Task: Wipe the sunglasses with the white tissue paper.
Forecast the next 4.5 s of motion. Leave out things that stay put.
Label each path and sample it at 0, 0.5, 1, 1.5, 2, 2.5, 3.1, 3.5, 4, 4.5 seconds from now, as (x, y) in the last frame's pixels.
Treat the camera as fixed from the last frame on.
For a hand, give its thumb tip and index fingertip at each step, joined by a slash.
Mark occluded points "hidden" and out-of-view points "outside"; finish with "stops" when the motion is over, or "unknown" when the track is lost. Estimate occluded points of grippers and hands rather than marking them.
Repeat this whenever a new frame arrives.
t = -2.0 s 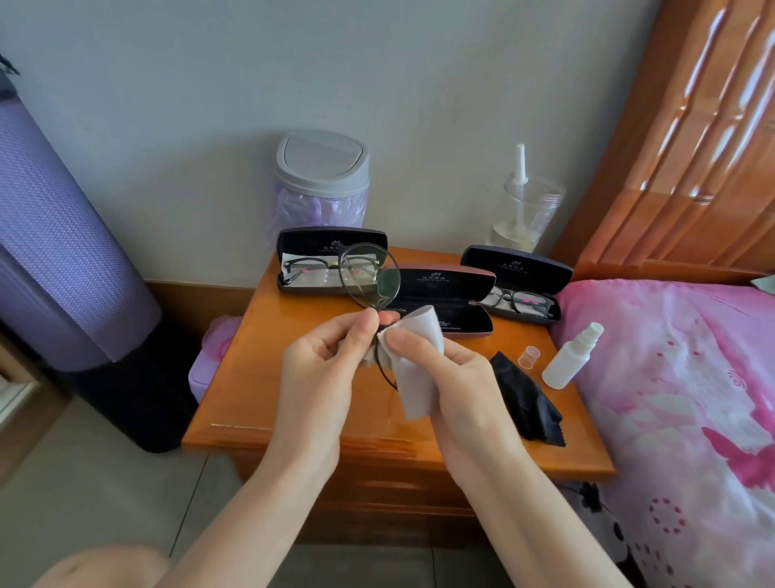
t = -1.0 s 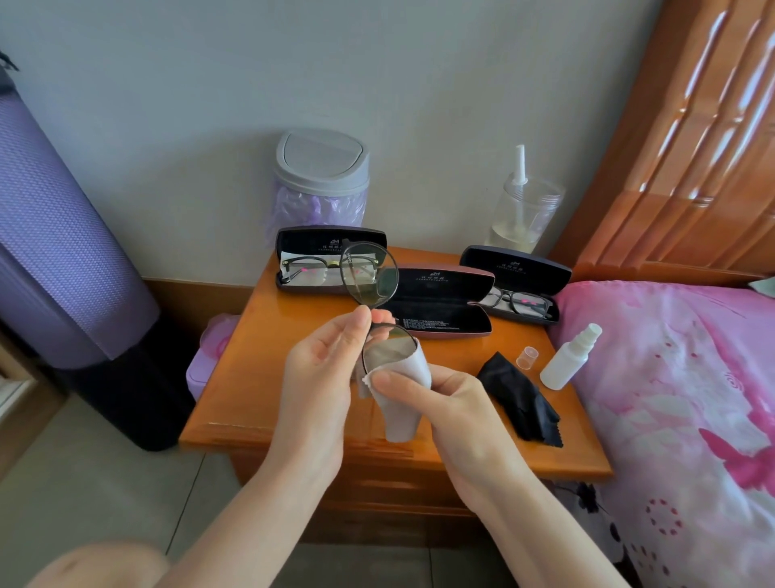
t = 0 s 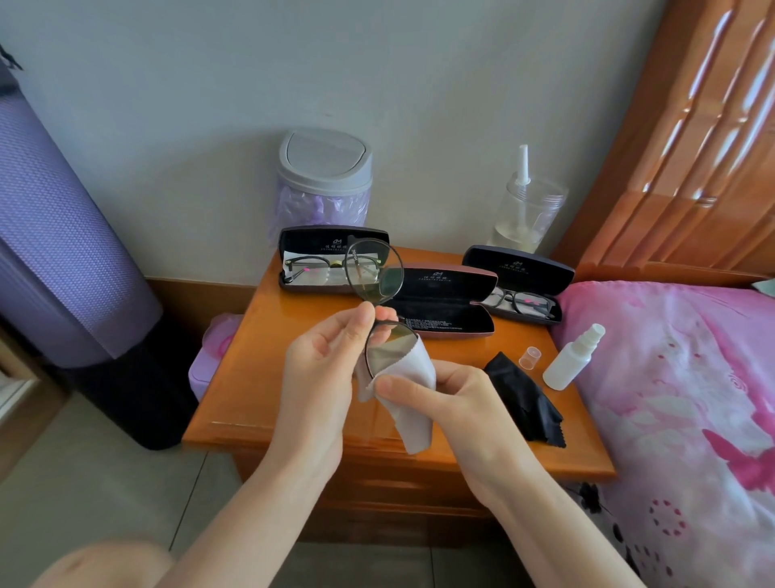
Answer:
white wiping tissue: (404, 388) (405, 363) (405, 386) (411, 363) (434, 364) (410, 393) (399, 382) (408, 393) (407, 371) (427, 364)
left hand: (365, 306)/(391, 309) (372, 312)/(396, 314) (360, 308)/(384, 310) (375, 316)/(401, 320) (367, 315)/(395, 319) (353, 306)/(378, 308) (368, 317)/(394, 324) (351, 303)/(373, 306) (372, 316)/(398, 320) (372, 317)/(399, 319)
right hand: (377, 378)/(372, 381) (384, 338)/(366, 348) (380, 381)/(380, 384) (384, 339)/(371, 351) (417, 338)/(400, 344) (387, 372)/(374, 375) (375, 361)/(367, 365) (393, 381)/(379, 375) (374, 347)/(367, 355) (410, 339)/(393, 343)

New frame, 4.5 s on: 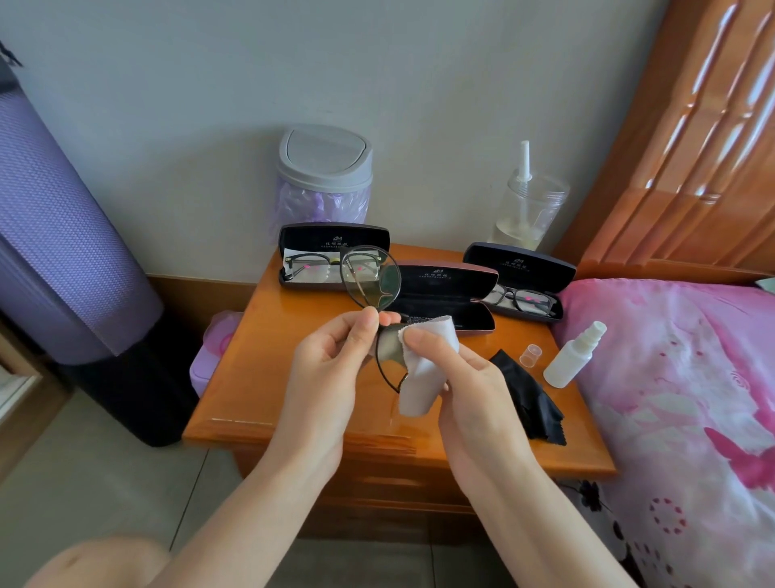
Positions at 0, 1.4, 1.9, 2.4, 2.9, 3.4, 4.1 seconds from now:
white wiping tissue: (426, 361) (397, 388) (429, 387) (433, 355) (396, 356) (400, 367) (424, 388)
right hand: (409, 336)/(393, 340) (368, 377)/(367, 379) (397, 387)/(402, 391) (407, 340)/(403, 352) (366, 357)/(359, 360) (371, 375)/(378, 389) (406, 370)/(387, 382)

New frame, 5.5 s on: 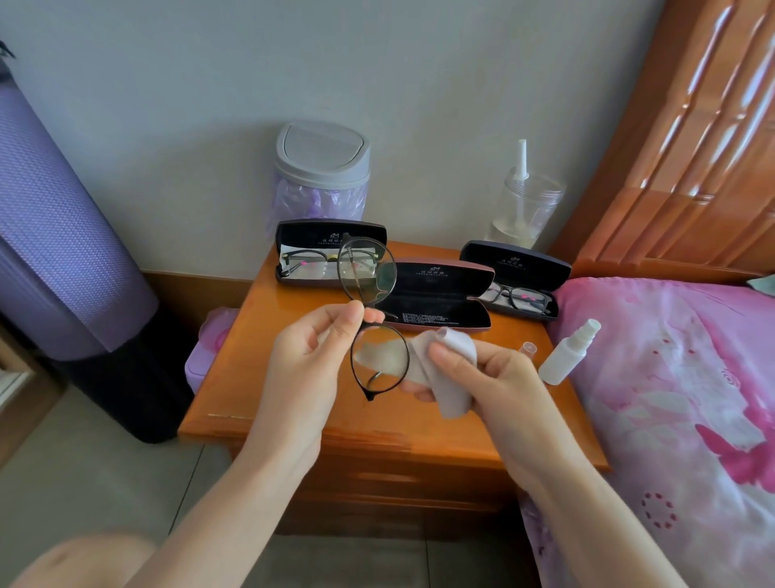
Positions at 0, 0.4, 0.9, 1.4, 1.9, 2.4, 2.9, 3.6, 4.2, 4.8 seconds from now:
round black-framed glasses: (374, 316) (389, 334) (389, 337) (387, 338) (389, 339) (393, 341) (393, 338) (388, 338) (370, 337) (381, 323)
white wiping tissue: (440, 367) (442, 312) (442, 312) (442, 315) (441, 306) (440, 308) (418, 314) (411, 313) (400, 332) (427, 309)
left hand: (354, 300)/(378, 310) (376, 313)/(397, 331) (377, 317)/(398, 335) (374, 316)/(395, 335) (378, 318)/(398, 337) (384, 322)/(403, 340) (394, 328)/(410, 335) (384, 321)/(388, 312) (368, 312)/(372, 299) (358, 298)/(361, 293)
right hand: (435, 350)/(412, 350) (454, 272)/(428, 324) (455, 290)/(420, 290) (459, 294)/(445, 282) (469, 279)/(446, 291) (450, 279)/(429, 285) (400, 305)/(396, 298) (402, 299)/(388, 294) (374, 329)/(373, 318) (419, 296)/(407, 320)

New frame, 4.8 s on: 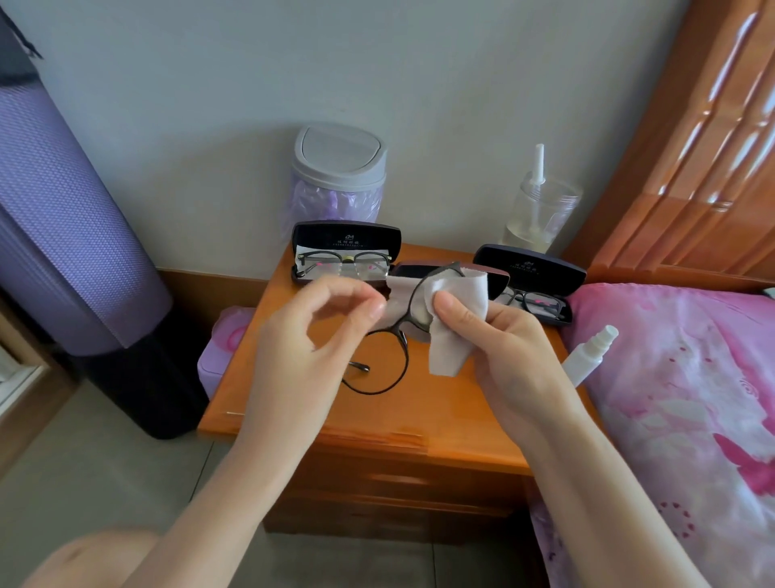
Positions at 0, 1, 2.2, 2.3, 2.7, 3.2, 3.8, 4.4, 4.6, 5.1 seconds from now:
round black-framed glasses: (403, 326) (415, 337) (418, 340) (419, 342) (419, 342) (414, 336) (414, 335) (424, 341) stops
white wiping tissue: (449, 313) (447, 307) (440, 317) (442, 310) (442, 306) (447, 332) (451, 337) (451, 301) (439, 310) (460, 343)
left hand: (382, 301)/(385, 296) (415, 334)/(416, 322) (416, 338)/(417, 324) (419, 340)/(419, 326) (418, 339)/(418, 327) (409, 330)/(411, 319) (410, 329)/(410, 316) (420, 334)/(422, 325) (418, 336)/(417, 326) (420, 342)/(421, 331)
right hand: (442, 300)/(429, 324) (431, 283)/(415, 291) (420, 300)/(409, 300) (425, 287)/(416, 289) (438, 282)/(416, 284) (416, 328)/(409, 326) (431, 330)/(417, 333) (443, 274)/(422, 278) (428, 291)/(410, 297) (433, 344)/(425, 350)

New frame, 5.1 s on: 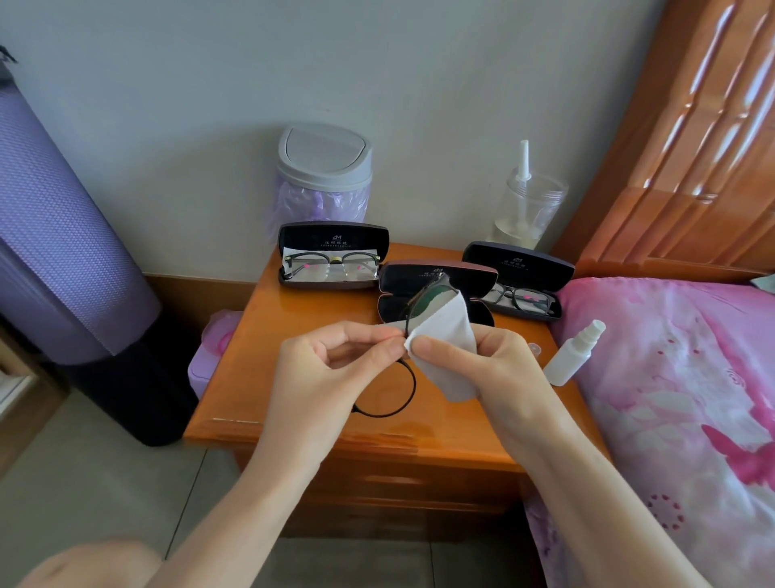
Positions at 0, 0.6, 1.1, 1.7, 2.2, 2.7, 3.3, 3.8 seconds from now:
round black-framed glasses: (407, 347) (404, 348) (409, 350) (402, 349) (404, 349) (407, 345) (391, 337) (389, 335)
white wiping tissue: (444, 342) (436, 346) (438, 312) (432, 342) (435, 319) (448, 311) (438, 327) (427, 343)
left hand: (405, 342)/(404, 331) (403, 343)/(404, 332) (410, 346)/(409, 338) (399, 343)/(400, 331) (404, 344)/(404, 336) (403, 340)/(405, 331) (385, 327)/(385, 315) (388, 329)/(391, 316)
right hand: (416, 344)/(410, 351) (410, 338)/(397, 342) (431, 288)/(413, 294) (408, 332)/(397, 338) (417, 302)/(404, 309) (438, 287)/(423, 300) (442, 303)/(408, 308) (404, 333)/(401, 331)

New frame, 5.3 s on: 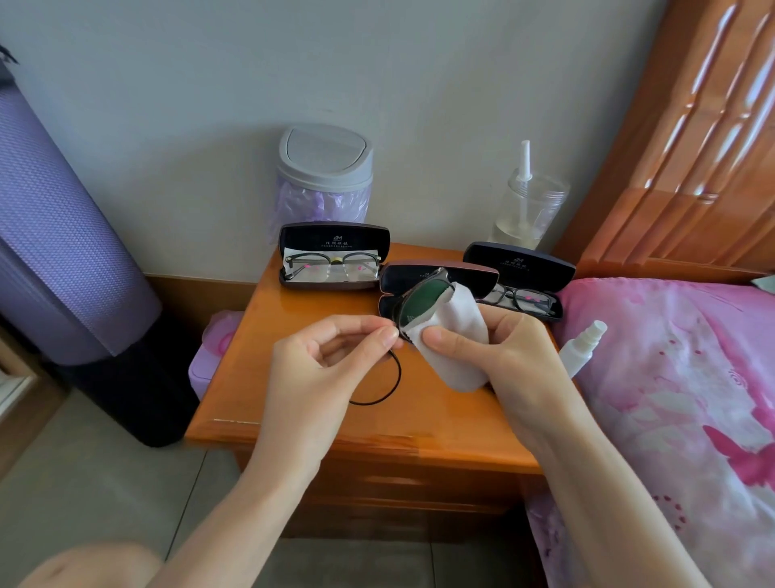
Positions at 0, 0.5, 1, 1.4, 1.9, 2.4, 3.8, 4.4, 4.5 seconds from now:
white wiping tissue: (453, 335) (433, 335) (434, 310) (432, 328) (465, 329) (436, 332) (448, 313) (459, 327) (458, 330)
left hand: (393, 329)/(396, 319) (399, 342)/(402, 329) (398, 339)/(400, 327) (393, 335)/(395, 319) (400, 330)/(398, 320) (404, 348)/(405, 334) (402, 339)/(403, 329) (396, 331)/(397, 321) (393, 330)/(395, 321)
right hand: (424, 334)/(422, 322) (409, 329)/(397, 323) (422, 286)/(404, 295) (401, 329)/(394, 322) (428, 339)/(427, 334) (409, 328)/(398, 332) (429, 294)/(420, 299) (452, 300)/(430, 317) (451, 305)/(430, 318)

